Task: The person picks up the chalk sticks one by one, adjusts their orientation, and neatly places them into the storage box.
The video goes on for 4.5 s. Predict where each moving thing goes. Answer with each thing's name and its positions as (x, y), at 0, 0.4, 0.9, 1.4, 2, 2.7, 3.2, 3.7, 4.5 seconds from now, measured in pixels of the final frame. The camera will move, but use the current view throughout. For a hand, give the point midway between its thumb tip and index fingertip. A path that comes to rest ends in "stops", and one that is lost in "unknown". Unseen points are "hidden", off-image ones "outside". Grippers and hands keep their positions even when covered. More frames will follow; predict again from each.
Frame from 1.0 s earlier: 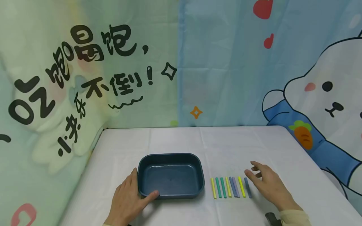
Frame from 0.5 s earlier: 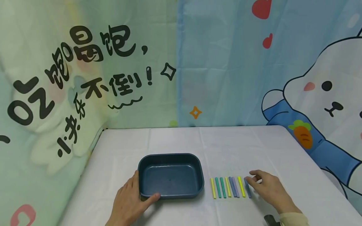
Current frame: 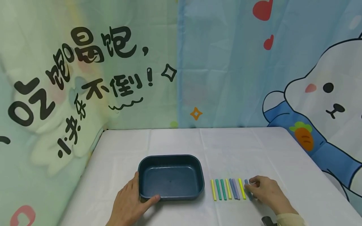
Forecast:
blue chalk stick: (248, 190) (248, 189) (248, 189) (238, 182) (206, 171) (170, 169) (158, 174) (153, 177) (155, 180)
right hand: (255, 180) (254, 181) (254, 181) (245, 172) (215, 161) (182, 159) (171, 165) (166, 168) (168, 173)

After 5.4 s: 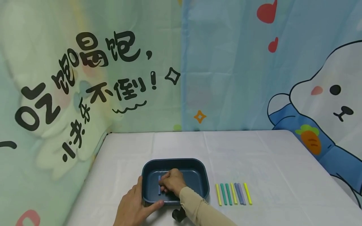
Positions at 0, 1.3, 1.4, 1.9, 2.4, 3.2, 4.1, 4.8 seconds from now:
right hand: (173, 178) (189, 166) (193, 166) (207, 165) (225, 162) (242, 168) (256, 178) (254, 183)

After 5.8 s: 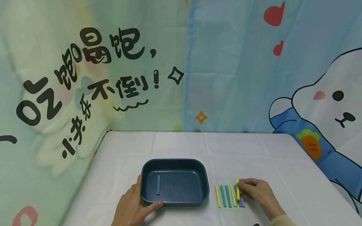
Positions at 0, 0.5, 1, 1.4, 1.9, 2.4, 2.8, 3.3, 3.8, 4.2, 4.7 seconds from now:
yellow chalk stick: (238, 190) (228, 183) (216, 180) (209, 179) (201, 175) (191, 172) (180, 173) (167, 176) (162, 181) (161, 183) (161, 184)
right hand: (246, 177) (236, 172) (225, 168) (219, 166) (211, 163) (203, 160) (193, 162) (181, 166) (175, 172) stops

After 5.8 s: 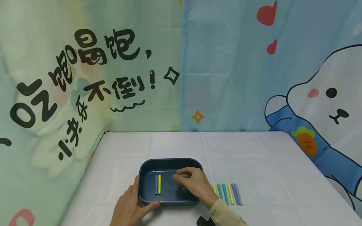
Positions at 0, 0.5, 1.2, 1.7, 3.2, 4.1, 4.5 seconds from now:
purple chalk stick: (239, 194) (239, 194) (239, 194) (239, 194) (238, 193) (226, 182) (213, 175)
right hand: (186, 170) (201, 169) (217, 167) (232, 168) (245, 183) (235, 172) (223, 165)

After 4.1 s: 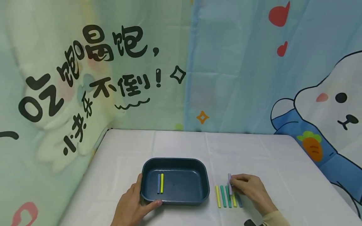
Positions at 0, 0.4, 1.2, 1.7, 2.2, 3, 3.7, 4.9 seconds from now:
purple chalk stick: (230, 184) (217, 177) (196, 173) (192, 171) (181, 173) (172, 176) (167, 179) (165, 182)
right hand: (239, 174) (227, 167) (208, 163) (203, 162) (193, 164) (185, 168) (180, 172) (178, 176)

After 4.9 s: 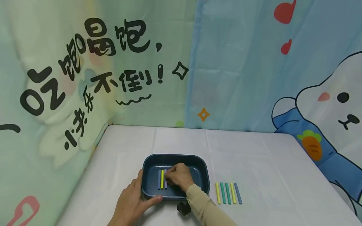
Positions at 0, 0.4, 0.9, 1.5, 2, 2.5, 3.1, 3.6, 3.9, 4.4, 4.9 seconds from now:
blue chalk stick: (238, 193) (238, 193) (238, 193) (238, 193) (238, 193) (238, 193) (238, 193) (239, 194) (239, 193) (237, 187) (232, 179)
right hand: (179, 173) (179, 172) (179, 169) (187, 162) (214, 158) (236, 163) (246, 178) (246, 183) (246, 182) (245, 175) (241, 168)

